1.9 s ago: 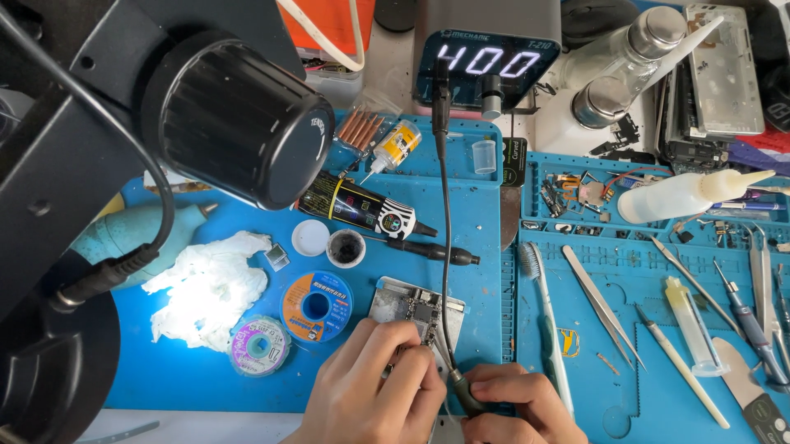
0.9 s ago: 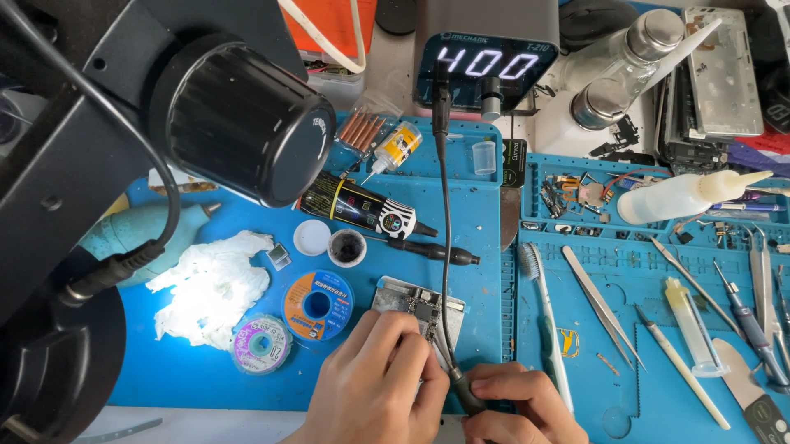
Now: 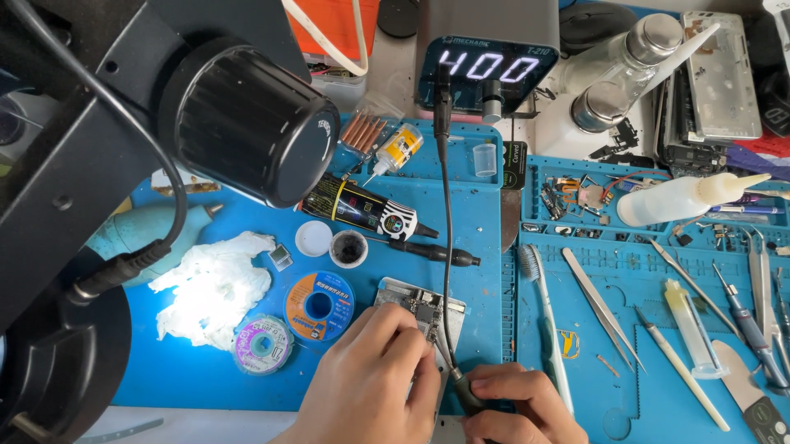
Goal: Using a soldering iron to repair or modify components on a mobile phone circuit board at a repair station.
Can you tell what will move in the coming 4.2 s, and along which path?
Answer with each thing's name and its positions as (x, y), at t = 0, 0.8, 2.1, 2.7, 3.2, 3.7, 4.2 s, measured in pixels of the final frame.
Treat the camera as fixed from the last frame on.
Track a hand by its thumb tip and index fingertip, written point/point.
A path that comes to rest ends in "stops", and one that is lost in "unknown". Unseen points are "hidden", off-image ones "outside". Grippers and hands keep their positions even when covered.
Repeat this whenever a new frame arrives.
soldering iron with dark green grip: (467, 392) (467, 392) (529, 355) (522, 382) (528, 396) (521, 402) (534, 401)
metal holder with phone circuit board: (422, 332) (419, 335) (406, 357) stops
left hand: (431, 349)/(417, 366) (423, 354)/(416, 363) (416, 381)/(417, 366) (400, 411)/(404, 385) (394, 416)/(405, 394) (393, 413)/(402, 396) (402, 407)/(401, 374)
right hand: (450, 426)/(455, 421) (453, 426)/(456, 422) (546, 357)/(546, 350) (521, 412)/(521, 401) (519, 426)/(512, 428) (507, 439)/(497, 438) outside

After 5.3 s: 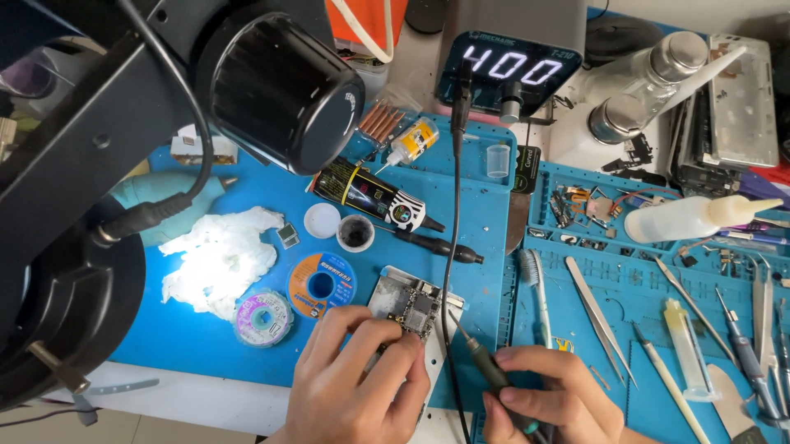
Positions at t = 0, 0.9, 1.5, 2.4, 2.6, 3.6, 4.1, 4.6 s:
soldering iron with dark green grip: (489, 368) (466, 383) stops
right hand: (489, 385)/(503, 391) (469, 410)/(469, 379) (466, 410)/(465, 379) stops

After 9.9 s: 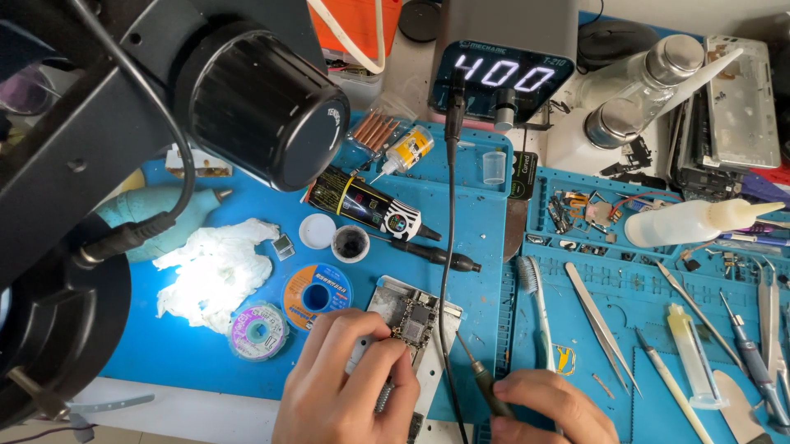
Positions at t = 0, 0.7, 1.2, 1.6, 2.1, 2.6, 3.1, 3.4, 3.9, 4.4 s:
soldering iron with dark green grip: (490, 390) (541, 368) (521, 381) (534, 379) (505, 371) (502, 376) (513, 370) (513, 364) (467, 393) (460, 390)
metal holder with phone circuit board: (407, 340) (404, 355) (404, 355) (404, 355) (404, 355) (409, 345) (410, 356) (394, 359) (388, 354) (394, 339)
left hand: (406, 350)/(402, 357) (383, 357)/(379, 363) (382, 358)/(379, 359) (400, 359)/(397, 351) (390, 380)/(401, 344) (412, 371)/(415, 355) (405, 331)/(417, 310) (387, 329)/(396, 315) (382, 368)/(388, 364) (399, 355)/(398, 358)
right hand: (484, 430)/(481, 416) (561, 416)/(548, 406) outside/(538, 431) outside/(532, 440) (500, 392)/(506, 400) (502, 394)/(496, 403) (503, 392)/(503, 392) (504, 389)/(508, 390) (470, 416)/(465, 425) (464, 417)/(458, 417)

